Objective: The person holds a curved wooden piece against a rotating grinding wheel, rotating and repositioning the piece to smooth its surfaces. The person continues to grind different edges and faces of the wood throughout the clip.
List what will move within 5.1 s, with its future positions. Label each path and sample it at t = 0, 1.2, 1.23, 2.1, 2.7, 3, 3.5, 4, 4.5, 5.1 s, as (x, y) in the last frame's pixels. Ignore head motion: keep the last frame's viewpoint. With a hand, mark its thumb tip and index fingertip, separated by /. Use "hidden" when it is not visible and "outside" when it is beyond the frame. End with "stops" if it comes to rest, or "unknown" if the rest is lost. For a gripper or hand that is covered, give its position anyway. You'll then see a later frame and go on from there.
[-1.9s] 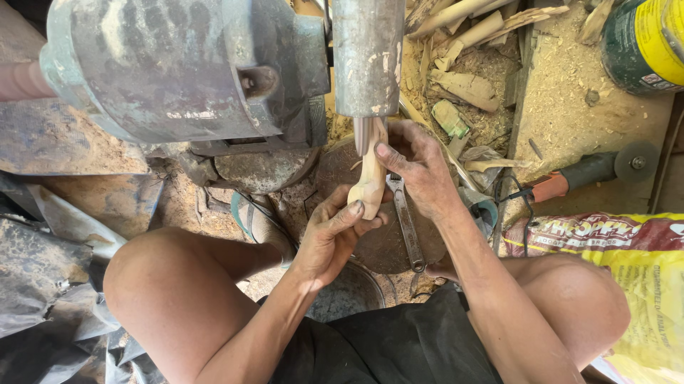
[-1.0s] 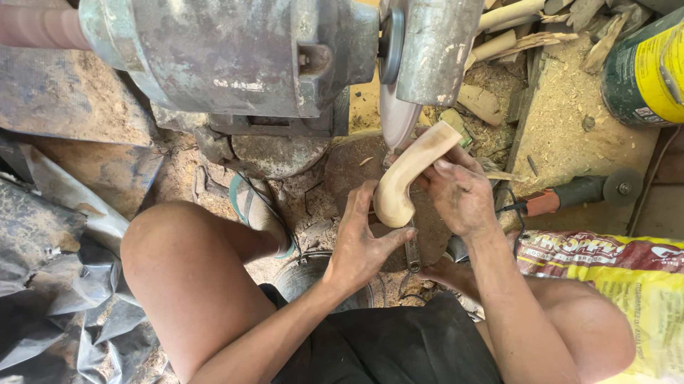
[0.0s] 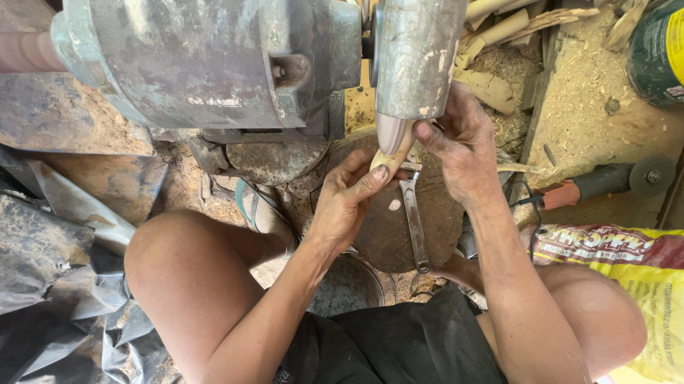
curved pale wooden piece: (401, 144) (427, 220) (425, 218) (419, 153) (399, 155) (393, 155) (379, 169) (391, 179) (396, 194) (411, 147)
left hand: (384, 171)/(390, 149) (388, 207)/(388, 181) (385, 205)/(385, 179) (369, 170)/(371, 153) (351, 157)/(362, 151) (347, 157)/(359, 151) (340, 163)/(348, 157) (369, 180)/(371, 158) (381, 183)/(387, 180) (394, 174)/(401, 158)
right hand: (414, 132)/(429, 78) (435, 171)/(397, 198) (441, 166)/(401, 196) (445, 156)/(461, 97) (412, 156)/(434, 107) (405, 159)/(426, 120) (393, 184)/(418, 148) (415, 202)/(428, 166) (408, 184)/(394, 156) (433, 134)/(437, 92)

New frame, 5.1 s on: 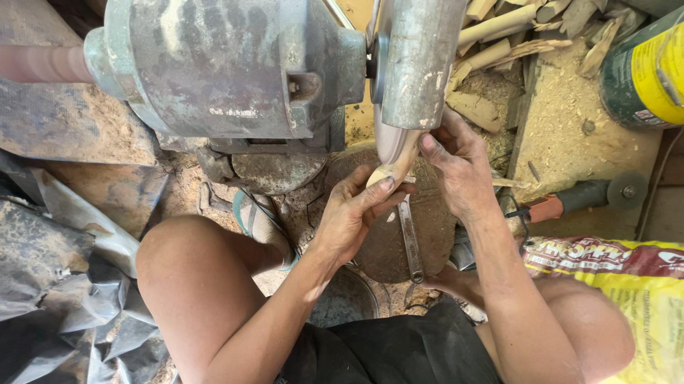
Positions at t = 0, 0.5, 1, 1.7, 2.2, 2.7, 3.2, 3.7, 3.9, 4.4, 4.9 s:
curved pale wooden piece: (404, 156) (393, 166) (388, 186) (403, 158) (393, 170) (412, 185) (412, 169) (403, 160) (406, 163) (410, 152) (404, 165)
left hand: (388, 180)/(394, 166) (377, 187)/(386, 173) (366, 215)/(376, 206) (379, 177)/(384, 166) (373, 184)/(379, 174) (380, 216)/(391, 206) (414, 219)/(413, 195) (409, 204)/(409, 187) (412, 193)/(411, 174) (411, 167)/(413, 156) (406, 193)/(413, 183)
right hand: (424, 143)/(427, 105) (411, 145)/(410, 115) (400, 179)/(396, 154) (423, 134)/(417, 105) (410, 148)/(406, 121) (440, 154)/(421, 131) (429, 124)/(419, 98) (417, 109)/(402, 110) (419, 100)/(406, 102) (415, 54)/(403, 70) (411, 105)/(398, 119)

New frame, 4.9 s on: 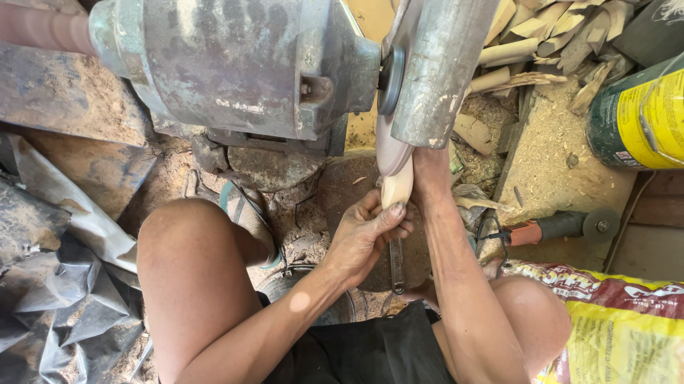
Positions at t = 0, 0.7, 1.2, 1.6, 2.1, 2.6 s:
curved pale wooden piece: (399, 179) (397, 209) (401, 193) (403, 182) (410, 176) (426, 199)
left hand: (399, 207)/(405, 199) (407, 258)/(408, 224) (411, 230)/(411, 204) (413, 210)/(414, 190) (410, 185)/(413, 170) (397, 245)/(397, 203)
right hand: (412, 122)/(396, 134) (410, 173)/(406, 146) (415, 149)/(408, 140) (429, 133)/(416, 131) (431, 107)/(415, 103) (460, 159)/(433, 149)

